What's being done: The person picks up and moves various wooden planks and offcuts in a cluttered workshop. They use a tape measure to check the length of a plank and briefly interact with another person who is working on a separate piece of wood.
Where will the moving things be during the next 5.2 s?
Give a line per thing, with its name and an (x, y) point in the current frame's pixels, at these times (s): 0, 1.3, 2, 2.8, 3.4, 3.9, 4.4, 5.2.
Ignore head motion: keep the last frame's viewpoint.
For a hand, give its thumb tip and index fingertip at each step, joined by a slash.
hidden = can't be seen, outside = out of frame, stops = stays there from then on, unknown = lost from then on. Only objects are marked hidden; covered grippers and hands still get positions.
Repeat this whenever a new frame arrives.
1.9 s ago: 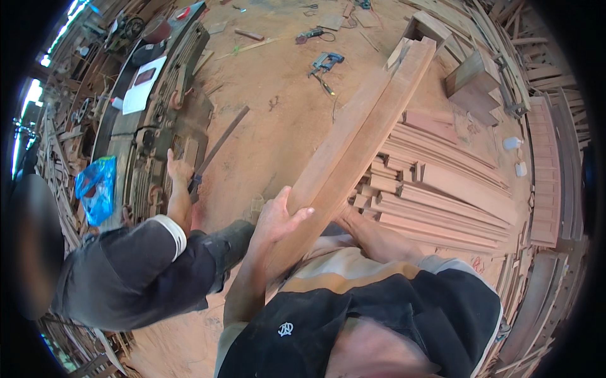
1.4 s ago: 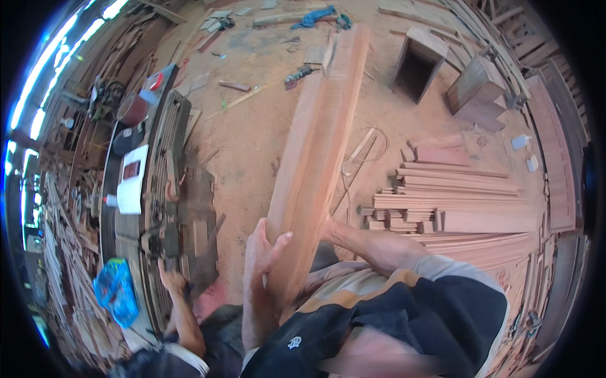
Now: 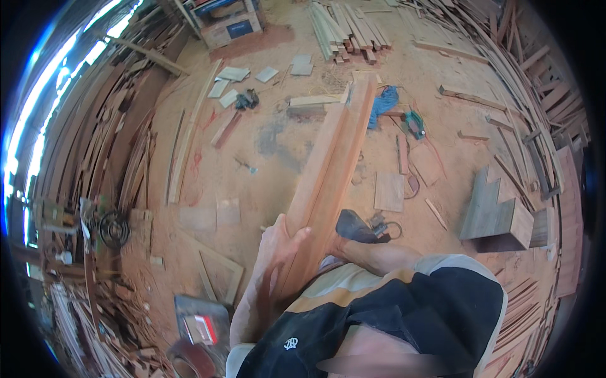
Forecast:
bundle of thick wooden beams: (327, 180) (286, 92) (304, 60) (288, 59) (280, 49) (280, 49) hidden hidden
left hand: (307, 233)/(284, 222) (262, 44)/(259, 48) (280, 22)/(274, 28) (269, 21)/(263, 25) (274, 41)/(270, 45) (225, 7)/(218, 13) (205, 11)/(198, 15) (294, 137)/(298, 137)

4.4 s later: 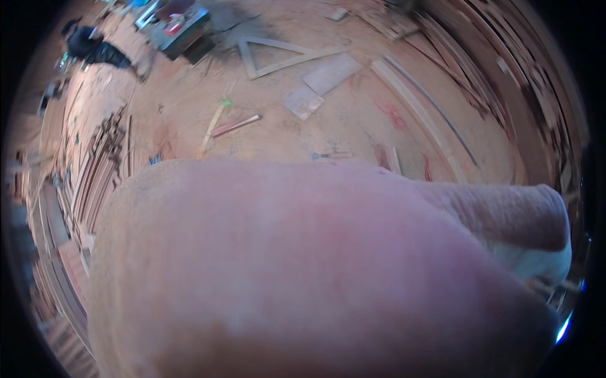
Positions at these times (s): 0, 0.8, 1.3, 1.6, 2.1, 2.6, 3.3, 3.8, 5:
left hand: outside/(397, 366) (234, 202)/(243, 209) (147, 109)/(149, 111) (131, 131)/(134, 136) (111, 117)/(112, 119) (93, 88)/(95, 90) (78, 91)/(79, 92) (93, 97)/(94, 98) (109, 34)/(110, 35)
right hand: (407, 225)/(403, 224) (113, 34)/(114, 28) (69, 68)/(69, 71) (83, 75)/(82, 77) (76, 28)/(75, 28) (86, 32)/(87, 30) (80, 61)/(82, 59) (99, 59)/(101, 60) (100, 42)/(101, 43)

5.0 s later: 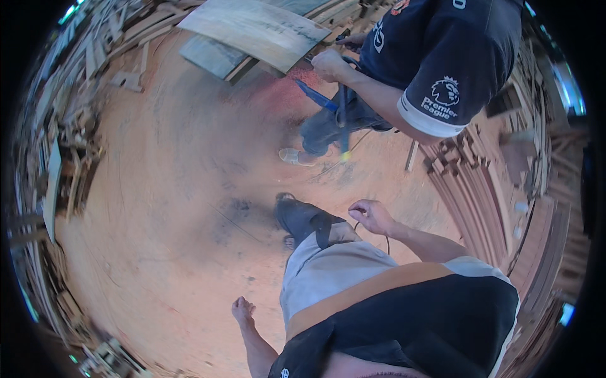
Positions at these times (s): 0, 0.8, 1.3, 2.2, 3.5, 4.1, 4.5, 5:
left hand: (242, 296)/(243, 296) (191, 156)/(195, 159) (175, 118)/(175, 122) (179, 102)/(181, 105) (186, 89)/(191, 91) (184, 92)/(190, 92) (183, 93)/(189, 93) (178, 96)/(181, 99)
right hand: (351, 215)/(351, 211) (288, 74)/(297, 80) (296, 73)/(300, 76) (298, 75)/(299, 73) (282, 62)/(287, 61) (282, 62)/(286, 62) (283, 62)/(286, 62) (279, 56)/(285, 56)

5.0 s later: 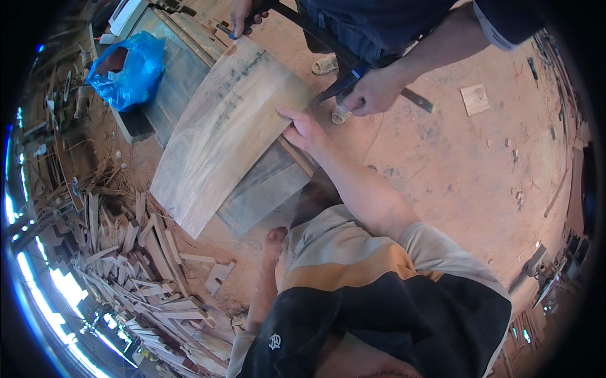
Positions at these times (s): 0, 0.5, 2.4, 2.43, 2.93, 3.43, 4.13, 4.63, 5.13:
left hand: (283, 231)/(285, 228) (231, 102)/(209, 90) (409, 245)/(416, 232) (411, 241)/(417, 228) (450, 207)/(450, 195) (494, 220)/(491, 213) (520, 182)/(516, 179) (553, 184)/(550, 181) (555, 167)/(554, 165)
right hand: (278, 106)/(274, 98) (279, 106)/(274, 96) (434, 250)/(434, 244) (434, 253)/(434, 247) (444, 259)/(442, 255) (455, 275)/(451, 270) (510, 250)/(506, 249) (526, 243)/(524, 243) (553, 227)/(550, 227)

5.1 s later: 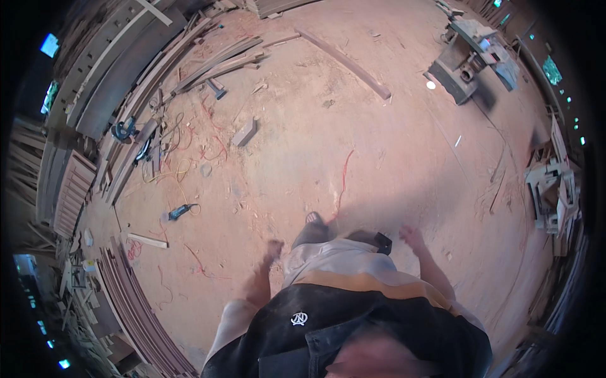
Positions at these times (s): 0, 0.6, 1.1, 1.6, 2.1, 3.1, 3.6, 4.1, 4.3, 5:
pair of narrow wooden planks: (230, 69) (230, 69) (230, 69) (230, 69) (230, 69) (226, 59) (219, 43) (225, 42) (228, 40) (250, 28)
single flat wooden plank: hidden (231, 65) (231, 65) (231, 65) (231, 65) (219, 57) (217, 40) (226, 41) (228, 39) (229, 30)
left hand: (284, 248)/(280, 248) (277, 126)/(272, 134) (262, 90)/(263, 96) (237, 52)/(237, 60) (250, 53)/(248, 64) (226, 59)/(229, 62) (226, 40)/(230, 43) (230, 42)/(235, 42) (233, 39)/(237, 39) (266, 14)/(267, 27)
right hand: (401, 229)/(402, 225) (371, 92)/(372, 95) (290, 17)/(293, 19) (261, 15)/(263, 16) (245, 40)/(245, 40) (226, 49)/(234, 56) (231, 32)/(240, 39) (232, 38)/(237, 43) (233, 37)/(238, 40) (237, 21)/(240, 22)

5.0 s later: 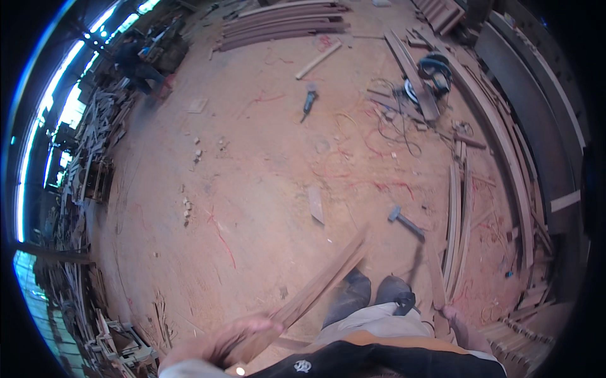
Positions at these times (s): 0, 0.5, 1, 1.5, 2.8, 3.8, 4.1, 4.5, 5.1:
pair of narrow wooden planks: (301, 298) (205, 277) (177, 205) (161, 129) (172, 49) (178, 25) (181, 17) (188, 13) (195, 3)
single flat wooden plank: (437, 283) (383, 197) (278, 114) (238, 89) (208, 32) (201, 11) (203, 6) (208, 2) outside
left hand: (288, 330)/(292, 314) (208, 300)/(212, 297) (173, 226)/(180, 233) (154, 141)/(159, 147) (167, 55)/(169, 57) (174, 31)/(175, 32) (178, 22)/(179, 23) (182, 19)/(184, 19) (191, 6)/(192, 8)
right hand: (435, 306)/(434, 308) (392, 228)/(395, 228) (282, 121)/(293, 123) (238, 88)/(249, 87) (205, 30)/(211, 30) (196, 13)/(200, 13) (199, 7)/(202, 8) (202, 4)/(205, 5) outside

